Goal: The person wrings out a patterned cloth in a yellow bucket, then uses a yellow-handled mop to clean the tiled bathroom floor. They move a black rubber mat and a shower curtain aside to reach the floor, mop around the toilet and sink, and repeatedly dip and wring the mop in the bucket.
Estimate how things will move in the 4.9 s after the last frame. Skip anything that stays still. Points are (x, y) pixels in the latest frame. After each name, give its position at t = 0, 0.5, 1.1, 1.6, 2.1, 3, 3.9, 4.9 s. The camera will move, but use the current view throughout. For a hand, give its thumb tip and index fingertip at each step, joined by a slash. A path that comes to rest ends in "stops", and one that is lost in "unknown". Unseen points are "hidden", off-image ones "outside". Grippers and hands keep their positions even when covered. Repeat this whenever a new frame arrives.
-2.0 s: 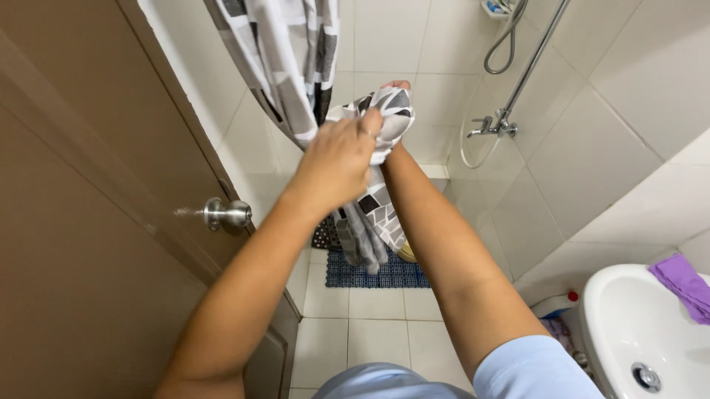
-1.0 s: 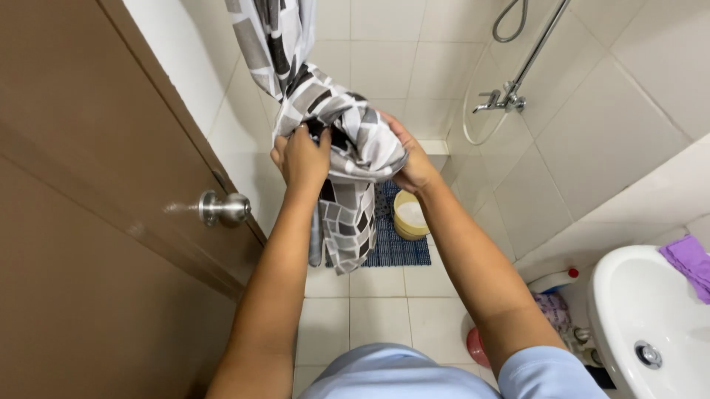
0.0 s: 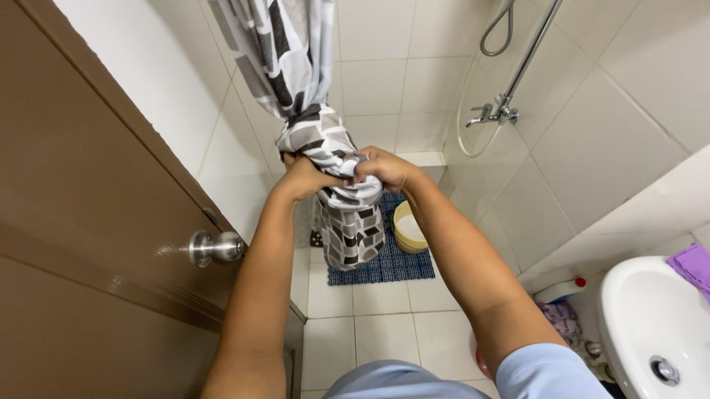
grey patterned shower curtain: (319, 139) (322, 134) (337, 143) (327, 142) (325, 160) (308, 179) (309, 181) (294, 214)
left hand: (347, 186)/(326, 147) (346, 168)/(325, 140) (356, 185)/(352, 156) (336, 183)/(344, 136) (334, 185)/(324, 142) (303, 212)/(312, 177) (297, 228)/(284, 211) (373, 317)/(353, 282)
right hand: (358, 179)/(342, 173) (352, 172)/(343, 150) (365, 162)/(359, 148) (341, 205)/(371, 165) (358, 182)/(364, 165) (345, 161)/(354, 148) (355, 151)/(343, 145) (463, 368)/(461, 368)

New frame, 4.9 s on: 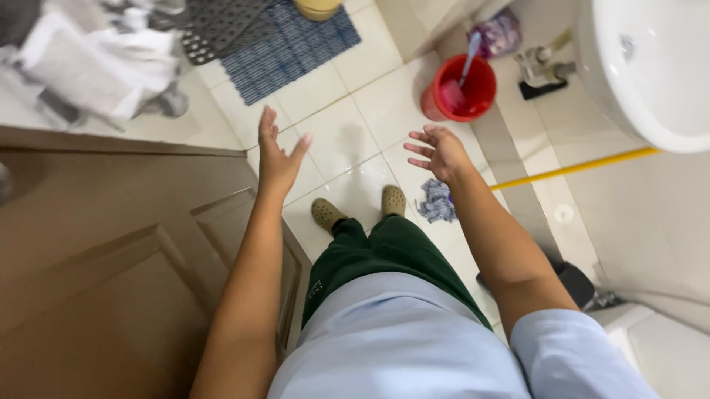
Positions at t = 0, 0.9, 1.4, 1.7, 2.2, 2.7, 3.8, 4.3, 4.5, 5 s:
yellow-handled string mop: (577, 167) (670, 202) (636, 250) (558, 295) (508, 364) outside (507, 342) (469, 310) (481, 331) outside
left hand: (308, 137)/(261, 108) (486, 264)/(464, 229) (463, 278)/(448, 252) (448, 310)/(442, 279) (450, 375)/(462, 343) outside (488, 338)/(486, 326) (438, 297)/(433, 284) (444, 307)/(440, 296) outside
right hand: (428, 128)/(426, 129) (656, 191)/(682, 184) (651, 220)/(643, 225) (601, 280)/(595, 288) (545, 369)/(539, 370) outside outside (548, 362)/(550, 344) (568, 398)/(564, 375) outside

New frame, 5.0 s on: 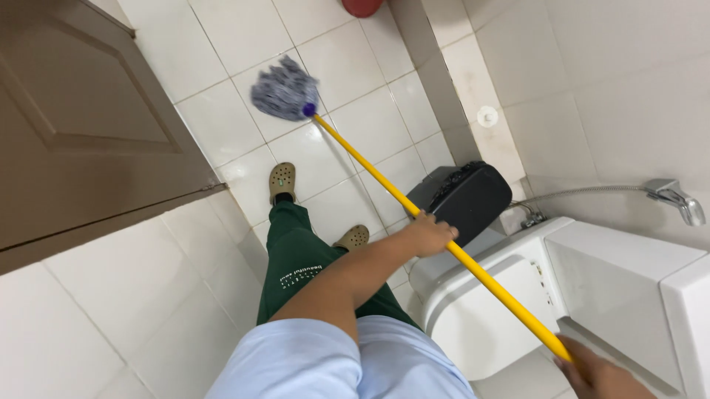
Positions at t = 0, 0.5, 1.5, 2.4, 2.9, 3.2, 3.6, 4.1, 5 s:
yellow-handled string mop: (413, 209) (390, 194) (367, 175) (354, 143) (310, 88) (346, 140) (430, 242) (402, 168) (438, 275)
left hand: (447, 250)/(451, 236) (431, 232)/(430, 217) (420, 215)/(416, 201) (386, 176)/(395, 170) (336, 117)/(339, 108) (380, 170)/(382, 162) (456, 285)/(470, 273) (408, 195)/(420, 187) (449, 314)/(463, 307)
right hand: (556, 360)/(563, 340) (544, 309)/(551, 297) (562, 300)/(572, 284) (475, 251)/(480, 237) (411, 193)/(414, 171) (468, 264)/(471, 242) (550, 385)/(553, 369) (472, 311)/(478, 301) outside

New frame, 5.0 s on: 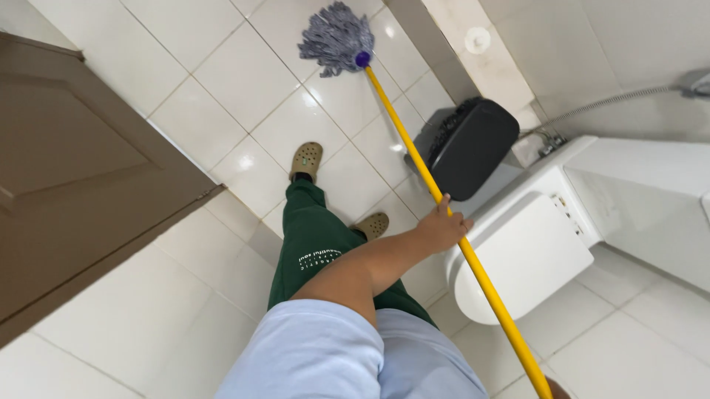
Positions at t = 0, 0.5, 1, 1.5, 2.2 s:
yellow-handled string mop: (435, 191) (443, 202) (434, 167) (442, 195) (303, 98)
left hand: (449, 232)/(466, 220) (451, 239)/(463, 232) (441, 199)/(449, 191) (462, 237)/(478, 225) (343, 110)/(346, 102)
right hand: (532, 368)/(538, 347) (508, 375)/(516, 362) (486, 341)/(493, 324) unknown

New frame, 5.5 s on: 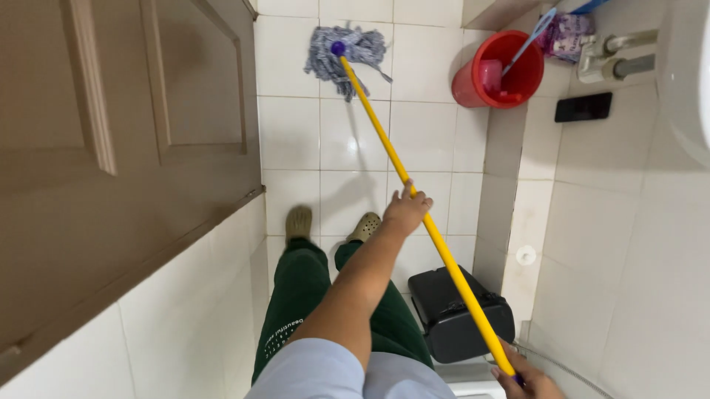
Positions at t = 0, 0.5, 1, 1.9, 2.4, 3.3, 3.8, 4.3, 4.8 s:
yellow-handled string mop: (404, 177) (351, 152) (405, 191) outside outside outside outside outside outside
left hand: (419, 210)/(427, 204) (361, 183)/(370, 176) (395, 231)/(406, 226) (292, 23)/outside outside unknown
right hand: (496, 371)/(505, 344) (408, 348)/(421, 321) unknown

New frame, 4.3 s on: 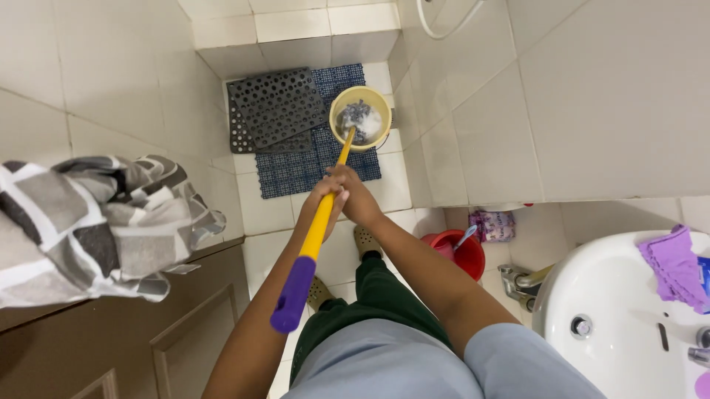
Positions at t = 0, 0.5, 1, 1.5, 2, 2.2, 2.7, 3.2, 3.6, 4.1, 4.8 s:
yellow-handled string mop: (331, 197) (329, 82) (296, 185) (321, 220) (320, 249) (324, 250) (304, 261) (339, 161) (320, 197) (322, 247) (330, 257)
left hand: (343, 197)/(337, 194) (356, 67)/(339, 82) (288, 183)/(296, 185) (316, 240)/(297, 238) (311, 314)/(298, 312) (300, 350)/(289, 345) (292, 246)/(282, 244) (352, 166)/(333, 171) (330, 189)/(321, 197) (337, 215)/(332, 224) (319, 108)/(354, 124)
right hand: (332, 195)/(329, 171) (335, 110)/(340, 83) (310, 185)/(305, 171) (307, 259)/(299, 249) (336, 226)/(338, 212) (333, 202)/(341, 205) (317, 210)/(320, 209) (309, 225)/(309, 224) (355, 178)/(350, 183) (349, 133)/(347, 132) (338, 188)/(341, 182)

